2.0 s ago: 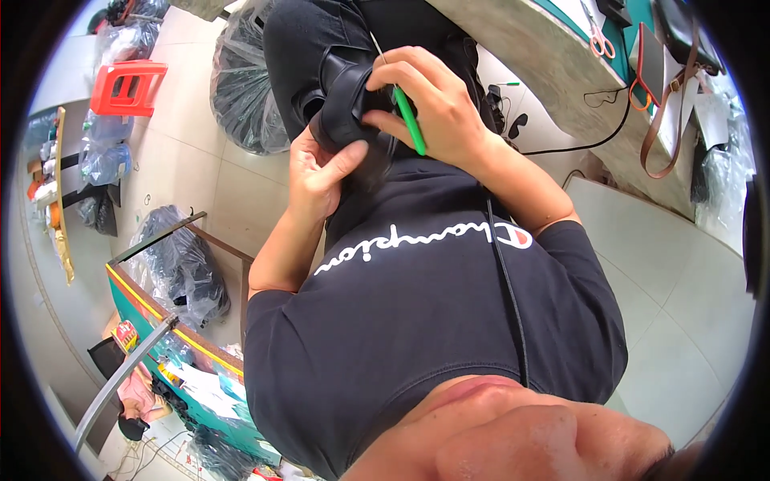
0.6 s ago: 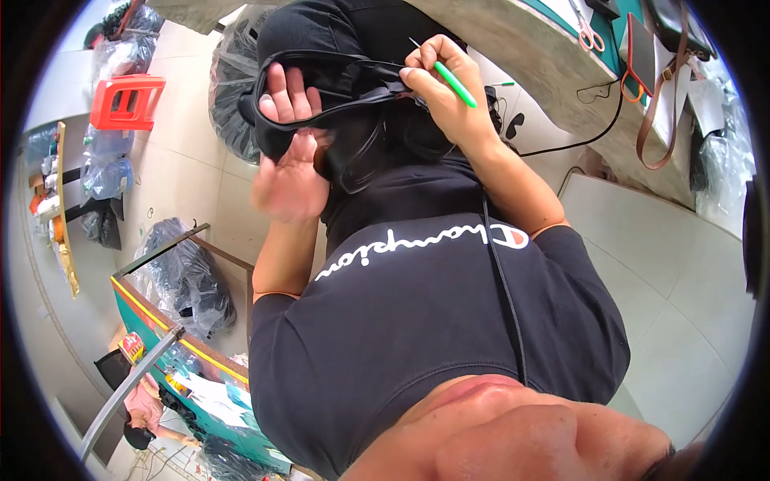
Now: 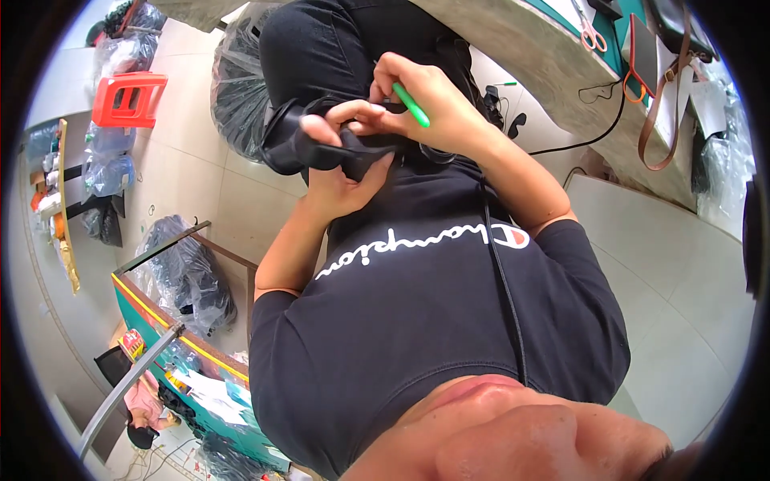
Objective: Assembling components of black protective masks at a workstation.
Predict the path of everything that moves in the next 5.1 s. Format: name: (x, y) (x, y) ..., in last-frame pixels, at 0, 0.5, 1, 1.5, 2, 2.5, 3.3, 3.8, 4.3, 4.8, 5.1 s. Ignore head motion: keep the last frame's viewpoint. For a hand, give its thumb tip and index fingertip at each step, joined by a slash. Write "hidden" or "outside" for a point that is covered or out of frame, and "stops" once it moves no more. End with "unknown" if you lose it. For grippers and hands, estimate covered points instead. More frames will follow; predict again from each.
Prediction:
green-handled awl: (405, 99) (485, 192) (477, 84) (534, 45) (499, 108) (425, 81) (543, 49) (461, 69) (420, 100) (513, 42) (423, 83)
black padded mask piece: (327, 139) (348, 106) (336, 103) (336, 113) (345, 99) (339, 107) (341, 103) (340, 105) (331, 105) stops
left hand: (385, 155)/(351, 94) (363, 123)/(243, 82) (362, 134)/(307, 71) (367, 158)/(308, 81) (328, 147)/(319, 93) (350, 150)/(332, 90) (313, 143)/(263, 87) (340, 137)/(294, 82) (342, 139)/(307, 83) (322, 148)/(285, 91) (330, 138)/(307, 86)
right hand: (376, 106)/(396, 89) (472, 130)/(504, 144) (412, 64)/(462, 60) (496, 10)/(502, 22) (484, 86)/(452, 85) (383, 99)/(379, 101) (531, 44)/(535, 45) (432, 78)/(426, 78) (379, 119)/(376, 107) (474, 34)/(467, 33) (386, 109)/(378, 107)

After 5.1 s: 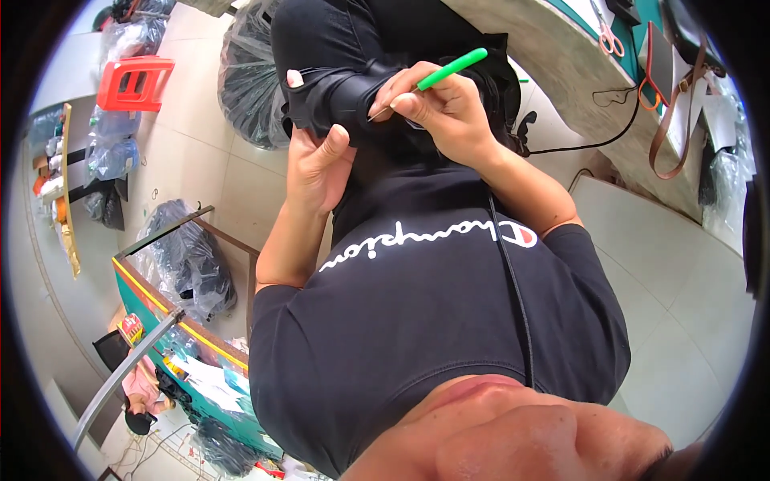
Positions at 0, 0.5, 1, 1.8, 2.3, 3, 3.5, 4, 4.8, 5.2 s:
green-handled awl: (438, 76) (442, 83) (423, 124) (722, 178) (481, 80) (423, 122) (631, 12) hidden (459, 79) (471, 100)
black padded mask piece: (343, 99) (340, 102) (334, 105) (306, 93) (334, 107) (358, 72) (382, 79) (393, 88) (373, 89) (376, 89)
left hand: (340, 128)/(316, 73) (345, 119)/(303, 75) (359, 120)/(290, 78) (241, 114)/(242, 88) (276, 108)/(286, 64) (349, 102)/(358, 65) (390, 117)/(387, 77) (389, 135)/(398, 100) (396, 113)/(392, 97) (385, 108)/(379, 90)
right hand: (399, 101)/(391, 98) (398, 98)/(390, 94) (385, 106)/(386, 96) (707, 140)/(702, 130) (456, 96)/(447, 104) (380, 128)/(390, 124) outside unknown

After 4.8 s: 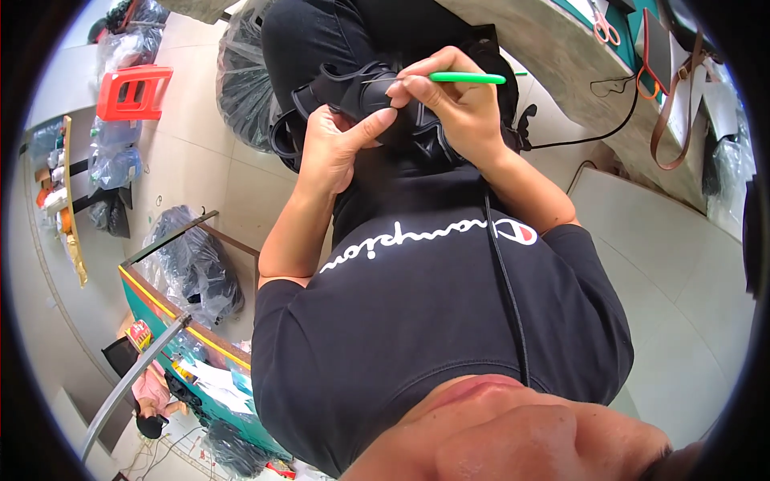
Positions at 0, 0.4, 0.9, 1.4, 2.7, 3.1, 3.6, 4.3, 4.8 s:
green-handled awl: (448, 77) (461, 97) (449, 127) (626, 56) (458, 67) (458, 95) (475, 201) (477, 102) (463, 95)
black padded mask piece: (363, 91) (366, 91) (364, 91) (347, 76) (361, 115) (358, 131) (343, 91) (338, 115) (334, 136)
stack of black mask pieces: (431, 135) (431, 135) (431, 135) (431, 135) (431, 135) (431, 135) (431, 135) (431, 135) (421, 113)
left hand: (387, 114)/(383, 98) (375, 110)/(369, 92) (384, 114)/(372, 94) (280, 115)/(272, 96) (299, 144)/(313, 130) (403, 189)/(370, 57) (315, 84)/(350, 47) (292, 132)/(335, 57) (349, 183)/(390, 86)
right hand: (413, 81)/(414, 75) (423, 100)/(423, 95) (413, 109)/(413, 103) (605, 27)/(608, 30) (421, 53)/(432, 45) (421, 79)/(429, 69) (425, 185)/(427, 175) (448, 96)/(451, 87) (437, 92)/(441, 78)

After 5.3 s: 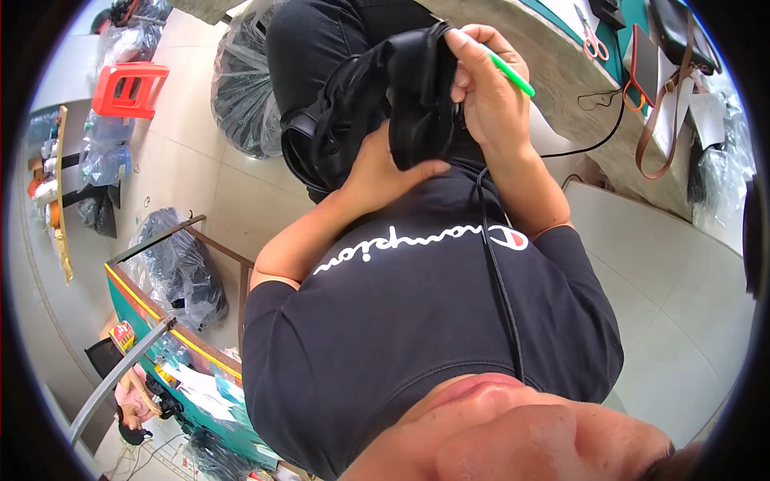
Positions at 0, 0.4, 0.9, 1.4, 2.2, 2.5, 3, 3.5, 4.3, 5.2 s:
green-handled awl: (503, 67) (659, 146) (455, 80) (457, 92) (523, 79) (683, 111) (485, 48) (401, 121) (425, 113) (496, 66)
stack of black mask pieces: (421, 94) (535, 79) (422, 121) stops
black padded mask piece: hidden hidden (385, 80) (375, 73) (373, 85) (334, 82) (339, 98) (357, 94) stops
left hand: (443, 174)/(420, 114) (459, 152)/(492, 68) (335, 114)/(373, 71) (341, 97)/(364, 90) (333, 108)/(354, 96) (286, 112)/(294, 102) (307, 134)/(304, 112) (348, 120)/(342, 103) (350, 130)/(349, 117) (321, 125)/(331, 109)
right hand: (456, 36)/(455, 36) (644, 40)/(611, 6) (421, 73)/(389, 73) (422, 92)/(420, 87) (494, 36)/(489, 31) (674, 84)/(667, 77) (458, 50)/(453, 47) (371, 131)/(364, 99) (384, 116)/(375, 89) (463, 23)/(451, 20)

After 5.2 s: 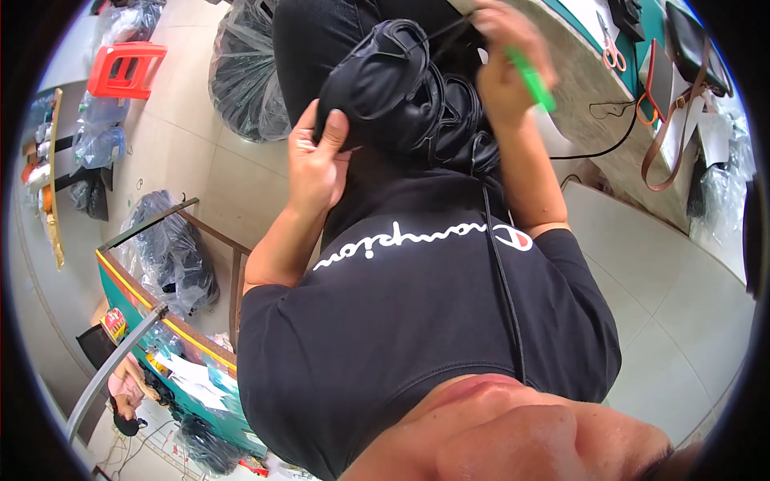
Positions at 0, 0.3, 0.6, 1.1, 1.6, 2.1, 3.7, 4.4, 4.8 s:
green-handled awl: (527, 72) (678, 146) (620, 106) (452, 57) (464, 59) (526, 69) (617, 122) (571, 95) (467, 104)
stack of black mask pieces: (455, 123) (455, 123) (455, 123) (455, 123) (455, 123) (455, 123) (455, 123) (455, 123) (426, 103)
black padded mask piece: (375, 79) (345, 75) (348, 79) (356, 103) (369, 113) (420, 118) (403, 82) (338, 87) (348, 75)
left hand: (334, 113)/(345, 96) (288, 111)/(299, 94) (287, 108)/(304, 90) (305, 112)/(340, 97) (288, 95)/(359, 92) (384, 37)/(426, 57) (320, 61)/(343, 41) (273, 54)/(331, 23) (296, 48)/(352, 24)
right hand: (499, 22)/(486, 17) (676, 115)/(669, 109) (596, 104)/(599, 104) (416, 57)/(401, 52) (412, 61)/(410, 41) (458, 64)/(457, 52) (600, 81)/(596, 78) (540, 75)/(529, 67) (424, 85)/(434, 67)

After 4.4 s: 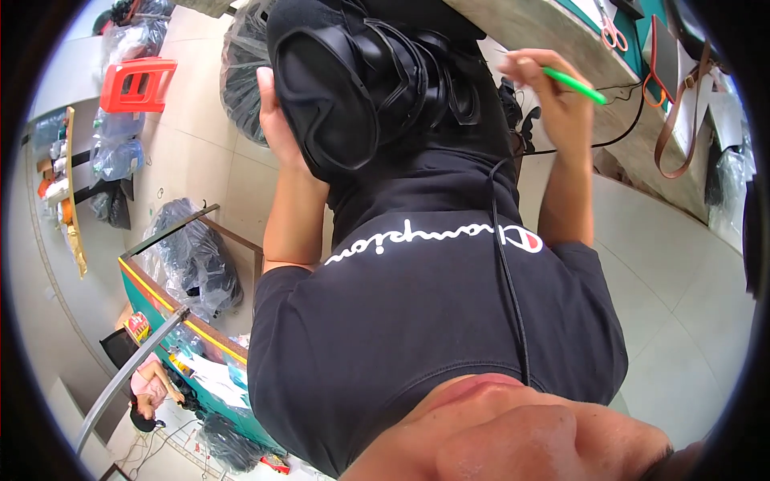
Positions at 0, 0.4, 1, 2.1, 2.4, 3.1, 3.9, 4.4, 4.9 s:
green-handled awl: (563, 79) (454, 101) (501, 77) (468, 158) (652, 82) (604, 66) (430, 90) (684, 109) (503, 67)
stack of black mask pieces: (423, 82) (408, 106) (441, 114) stops
black padded mask piece: (325, 99) (337, 85) (380, 27) (360, 39) (365, 44) (352, 51) hidden hidden hidden
black padded mask piece: hidden (399, 112) (408, 62) (399, 72) (392, 102) (377, 99) (371, 94) (356, 97) (365, 81)
left hand: (260, 74)/(308, 39) (284, 64)/(333, 35) (386, 88)/(400, 59) (369, 90)/(393, 71) (335, 114)/(355, 89) (324, 111)/(347, 93) (361, 115)/(375, 94) (306, 124)/(322, 106) (341, 125)/(331, 92)
right hand: (528, 63)/(516, 56) (410, 87)/(415, 68) (455, 40)/(449, 21) (430, 104)/(431, 92) (631, 37)/(631, 30) (571, 64)/(568, 65) (393, 81)/(391, 77) (666, 65)/(659, 55) (475, 71)/(479, 67)

